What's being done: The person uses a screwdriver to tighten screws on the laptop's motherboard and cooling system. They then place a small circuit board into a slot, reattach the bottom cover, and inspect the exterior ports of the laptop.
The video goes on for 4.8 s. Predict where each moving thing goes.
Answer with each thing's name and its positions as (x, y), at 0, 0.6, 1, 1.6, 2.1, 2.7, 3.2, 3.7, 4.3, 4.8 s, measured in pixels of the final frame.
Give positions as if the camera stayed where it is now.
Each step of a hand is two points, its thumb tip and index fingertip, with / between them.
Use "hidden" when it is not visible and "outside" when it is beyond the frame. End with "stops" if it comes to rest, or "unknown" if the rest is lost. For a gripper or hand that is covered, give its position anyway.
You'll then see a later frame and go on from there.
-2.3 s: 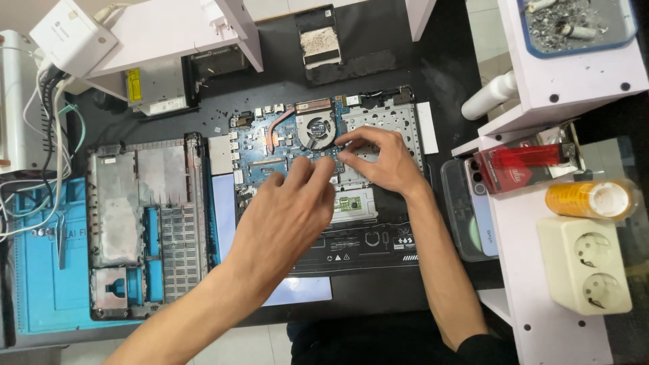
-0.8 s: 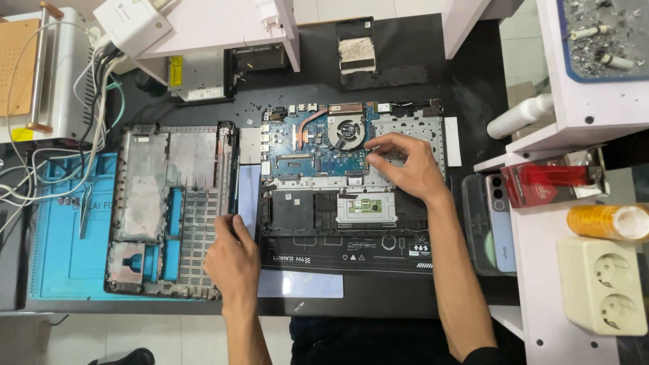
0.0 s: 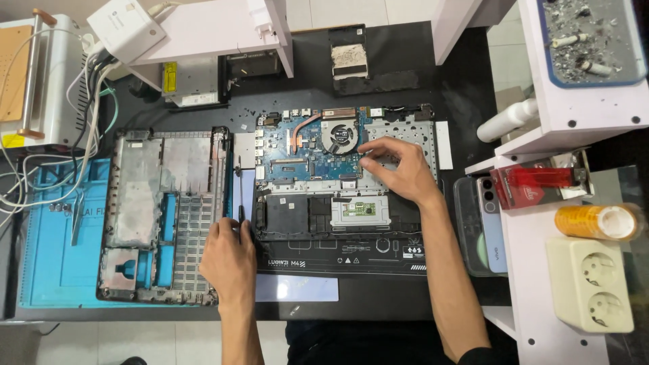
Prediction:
black laptop bottom cover: (164, 215) (161, 216) (131, 218) (153, 225) (276, 207) (267, 139) (269, 138) (274, 137) (198, 139) (125, 197)
left hand: (243, 223)/(236, 232) (218, 252)/(211, 251) (123, 301)/(118, 297) (25, 339)/(39, 324) (132, 257)/(128, 247) (110, 215)/(29, 185) (159, 218)/(122, 196) (183, 211)/(154, 196) (138, 235)/(131, 228) (100, 325)/(119, 310)
right hand: (363, 163)/(361, 150) (363, 163)/(361, 149) (364, 162)/(361, 149) (360, 168)/(360, 138) (367, 165)/(373, 156) (380, 144)/(382, 126) (389, 135)/(393, 111) (410, 129)/(415, 102) (385, 141)/(386, 114) (408, 213)/(439, 179)

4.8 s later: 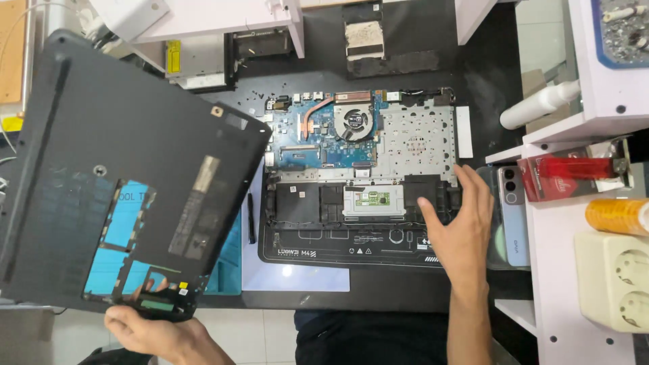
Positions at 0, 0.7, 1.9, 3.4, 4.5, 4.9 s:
black laptop bottom cover: (130, 185) (152, 247) (161, 236) stops
laptop body with motherboard: (361, 160) (358, 162) (364, 167) (368, 179) (350, 174) (358, 176)
left hand: (109, 314)/(127, 299) (139, 342)/(158, 322) (277, 212)/(254, 195) (257, 211)/(255, 211) (232, 246)/(217, 225) (255, 224)/(245, 209)
right hand: (423, 202)/(458, 167) (429, 211)/(469, 173) (438, 214)/(452, 187) (458, 203)/(455, 180) (458, 217)/(457, 185) (449, 211)/(449, 181)

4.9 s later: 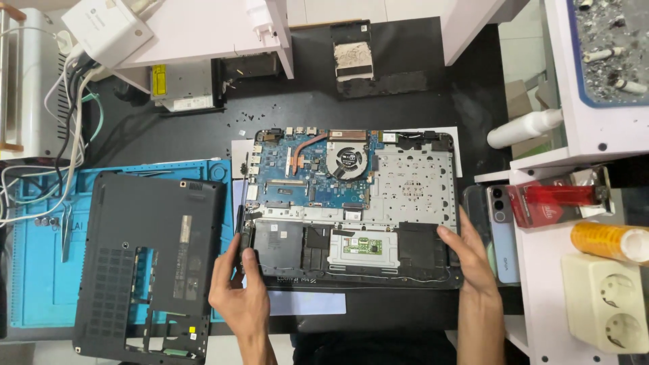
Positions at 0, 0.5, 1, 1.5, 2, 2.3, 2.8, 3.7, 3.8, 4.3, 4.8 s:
laptop body with motherboard: (351, 205) (350, 200) (349, 198) (350, 198) (347, 199) (351, 198) (349, 191) stops
left hand: (248, 251)/(237, 235) (258, 242)/(247, 237) (331, 148)/(322, 142) (325, 142)/(319, 145) (230, 131)/(227, 132) (230, 177)/(227, 175) (264, 227)/(252, 217) (269, 226)/(256, 216) (260, 233)/(246, 224) (206, 297)/(151, 296) (216, 309)/(144, 295)
right hand: (440, 230)/(439, 198) (431, 222)/(429, 197) (428, 222)/(426, 198) (426, 222)/(426, 196) (425, 221)/(424, 198) (429, 220)/(427, 197) (432, 215)/(466, 182) (434, 198)/(449, 180) (434, 199)/(450, 181) stops

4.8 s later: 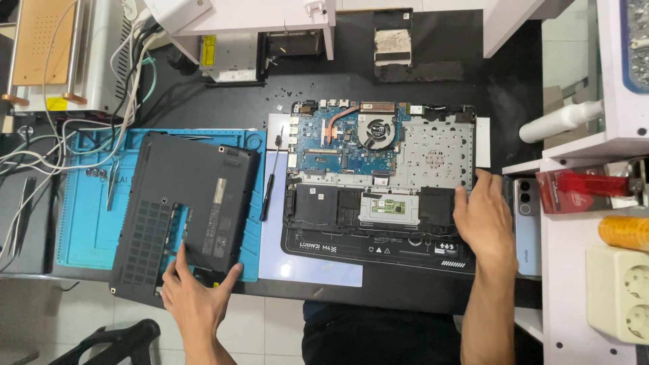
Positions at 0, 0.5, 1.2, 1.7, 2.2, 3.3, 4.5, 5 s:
black laptop bottom cover: (185, 217) (177, 225) (344, 188) (372, 202) (391, 174) (387, 161) stops
left hand: (239, 268)/(177, 245) (230, 271)/(170, 249) (323, 286)/(303, 215) (341, 294)/(337, 219) (338, 245)/(324, 197) (327, 228)/(321, 200) (295, 205)/(287, 186) (298, 205)/(289, 186)
right hand: (460, 187)/(479, 173) (460, 185)/(479, 171) (458, 202)/(451, 179) (466, 218)/(461, 200) (479, 204)/(478, 189) (468, 204)/(485, 185) (465, 205)/(487, 183) (461, 212)/(483, 188)

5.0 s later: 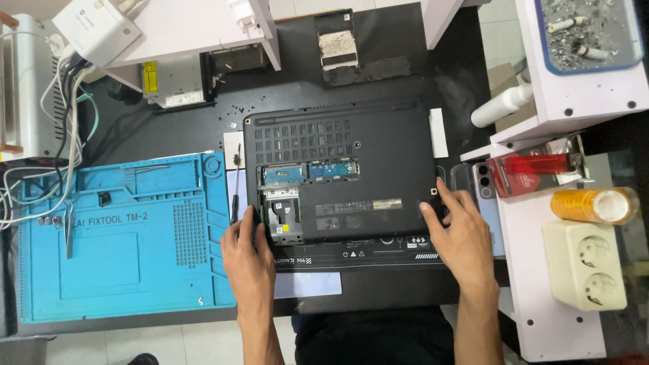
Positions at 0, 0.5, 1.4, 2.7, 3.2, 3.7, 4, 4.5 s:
black laptop bottom cover: (342, 174) (341, 171) (342, 172) (344, 197) (333, 220) (341, 225) (343, 228) (346, 229)
laptop body with motherboard: (340, 171) (340, 170) (340, 173) (342, 172) (331, 204) (338, 211) (341, 214) (344, 219)
left hand: (261, 227)/(249, 209) (271, 190)/(246, 173) (251, 180)/(235, 171) (207, 227)/(206, 200) (153, 244)/(178, 205) (157, 248)/(182, 213) (172, 243)/(186, 209) (222, 234)/(216, 211)
right hand: (422, 208)/(440, 181) (417, 176)/(441, 155) (424, 169)/(436, 158) (464, 188)/(466, 154) (511, 202)/(483, 175) (516, 210)/(488, 185) stops

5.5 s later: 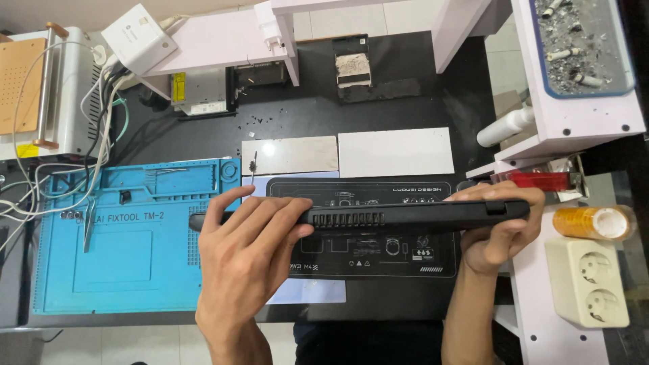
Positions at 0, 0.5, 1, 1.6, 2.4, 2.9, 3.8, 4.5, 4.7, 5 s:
black laptop bottom cover: (360, 222) (356, 223) (348, 227) (348, 227) (349, 233) (349, 232) (356, 236) (356, 233) stops
laptop body with motherboard: (360, 212) (357, 213) (349, 218) (350, 218) (350, 224) (350, 223) (356, 227) (356, 224) stops
left hand: (311, 222)/(305, 203) (380, 221)/(378, 194) (421, 228)/(410, 197) (424, 229)/(405, 201) (428, 235)/(411, 206) (425, 233)/(409, 206) (150, 237)/(215, 225) (155, 232)/(227, 221) (156, 232)/(227, 220) (166, 233)/(230, 231)
right hand: (523, 226)/(493, 199) (519, 225)/(492, 198) (515, 231)/(487, 199) (514, 224)/(487, 198) (510, 224)/(491, 205) (512, 233)/(490, 207) (514, 237)/(490, 213) (520, 236)/(494, 210) stops

